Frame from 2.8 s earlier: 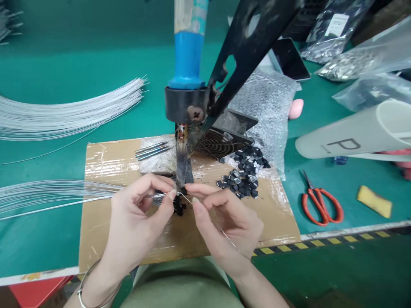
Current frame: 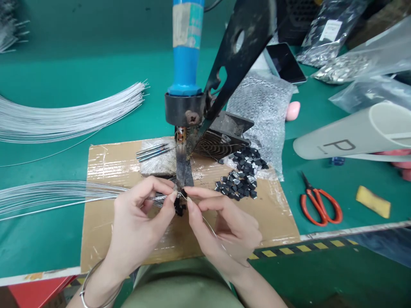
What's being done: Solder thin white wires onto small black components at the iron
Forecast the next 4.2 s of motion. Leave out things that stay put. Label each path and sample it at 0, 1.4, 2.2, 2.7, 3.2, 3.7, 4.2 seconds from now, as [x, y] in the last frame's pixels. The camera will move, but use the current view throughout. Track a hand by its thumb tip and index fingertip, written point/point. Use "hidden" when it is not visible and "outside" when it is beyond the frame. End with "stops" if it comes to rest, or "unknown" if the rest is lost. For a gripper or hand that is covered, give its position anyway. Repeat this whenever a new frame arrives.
thin silver solder wire: [211, 229] [267, 214] [274, 218] [233, 254] [220, 239] [216, 245] [223, 227]
pair of thin white wires: hidden hidden [26, 150] [58, 226] [71, 236] [65, 238] [79, 225]
left hand: [176, 194]/[177, 200] [122, 172]/[126, 167] [53, 119]/[61, 119] [100, 235]/[95, 246] [120, 234]/[116, 249] [144, 243]/[148, 229] [174, 227]/[172, 240]
right hand: [190, 206]/[193, 214] [245, 181]/[249, 191] [252, 183]/[253, 191] [201, 240]/[194, 241] [186, 234]/[193, 241] [187, 238]/[193, 253] [223, 217]/[195, 225]

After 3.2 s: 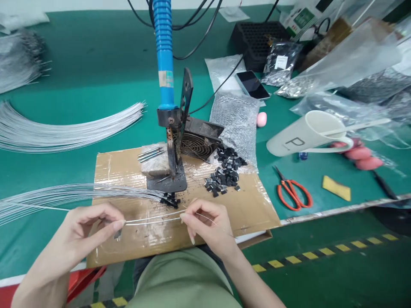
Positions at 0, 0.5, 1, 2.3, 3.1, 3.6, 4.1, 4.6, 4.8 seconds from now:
thin silver solder wire: [208, 219] [204, 223] [209, 208] [202, 209] [205, 205] [204, 210] [205, 203] [204, 212] [204, 212]
pair of thin white wires: [90, 215] [85, 218] [95, 210] [98, 206] [98, 206] [98, 213] stops
left hand: [127, 218]/[123, 230] [146, 229]/[149, 218] [171, 213]/[169, 226] [172, 206]/[170, 213] [172, 205]/[171, 215] [174, 204]/[172, 213] [174, 204]/[170, 213] [169, 203]/[169, 210] [169, 203]/[170, 210]
right hand: [180, 215]/[187, 225] [181, 219]/[186, 232] [209, 200]/[187, 210] [178, 204]/[173, 206] [180, 204]/[177, 211] [181, 203]/[177, 208] [189, 197]/[175, 199] [176, 205]/[173, 205] [176, 205]/[174, 206]

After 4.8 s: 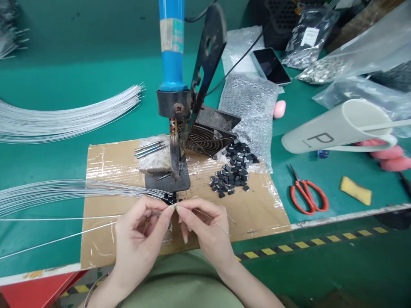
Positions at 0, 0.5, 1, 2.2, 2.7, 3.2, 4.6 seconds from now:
thin silver solder wire: [210, 220] [212, 215] [211, 211] [213, 212] [213, 219] [214, 210] [239, 205]
pair of thin white wires: [83, 225] [84, 221] [85, 217] [87, 217] [86, 218] [88, 219] [88, 216]
left hand: [170, 207]/[170, 216] [170, 209]/[170, 217] [169, 211]/[170, 218] [170, 211]/[171, 216] [170, 211]/[170, 216] [169, 205]/[168, 211] [166, 200]/[169, 203]
right hand: [178, 210]/[175, 211] [178, 210]/[176, 214] [181, 210]/[178, 213] [182, 206]/[179, 213] [181, 207]/[178, 215] [202, 197]/[180, 204] [207, 194]/[207, 194]

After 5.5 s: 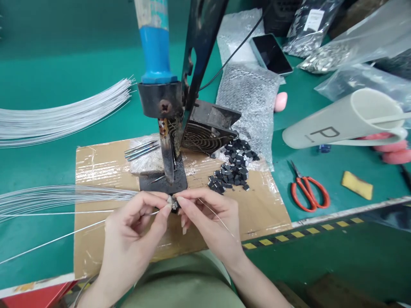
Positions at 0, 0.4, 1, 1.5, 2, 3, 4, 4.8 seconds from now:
thin silver solder wire: [217, 217] [218, 217] [217, 221] [207, 223] [207, 217] [207, 216] [206, 219] [205, 221]
pair of thin white wires: [80, 221] [81, 220] [80, 217] [79, 214] [80, 213] [75, 208] stops
small black component: [175, 201] [175, 201] [174, 198] [172, 192] [173, 185] stops
left hand: [170, 205]/[170, 212] [171, 207]/[171, 213] [170, 201]/[169, 206] [168, 197]/[168, 201] [167, 189]/[165, 195] stops
right hand: [178, 200]/[175, 201] [180, 199]/[174, 202] [208, 202]/[206, 215] [188, 208]/[194, 218] [186, 200]/[194, 209] [186, 200]/[192, 210] [184, 201]/[190, 210] [185, 201]/[188, 210]

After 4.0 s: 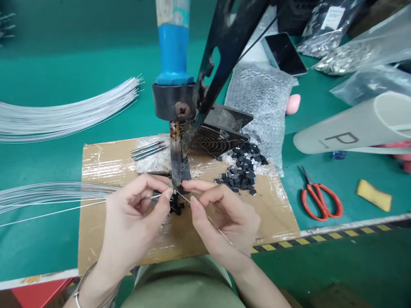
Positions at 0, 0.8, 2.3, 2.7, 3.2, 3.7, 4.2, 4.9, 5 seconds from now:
thin silver solder wire: [213, 223] [212, 226] [210, 228] [209, 234] stops
right hand: [190, 203]/[196, 214] [191, 203]/[194, 213] [189, 203]/[191, 213] [189, 203]/[189, 212] stops

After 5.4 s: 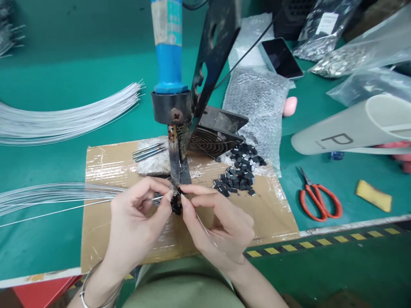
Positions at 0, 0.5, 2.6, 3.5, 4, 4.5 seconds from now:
thin silver solder wire: [207, 233] [206, 233] hidden [205, 241] [207, 240] [218, 211]
pair of thin white wires: hidden hidden hidden [56, 229] [71, 220] [84, 217]
right hand: [187, 200]/[185, 210] [186, 201]/[184, 209] [281, 187]/[247, 186] [169, 243]/[185, 253] [177, 232]/[185, 251] [228, 201]/[196, 209]

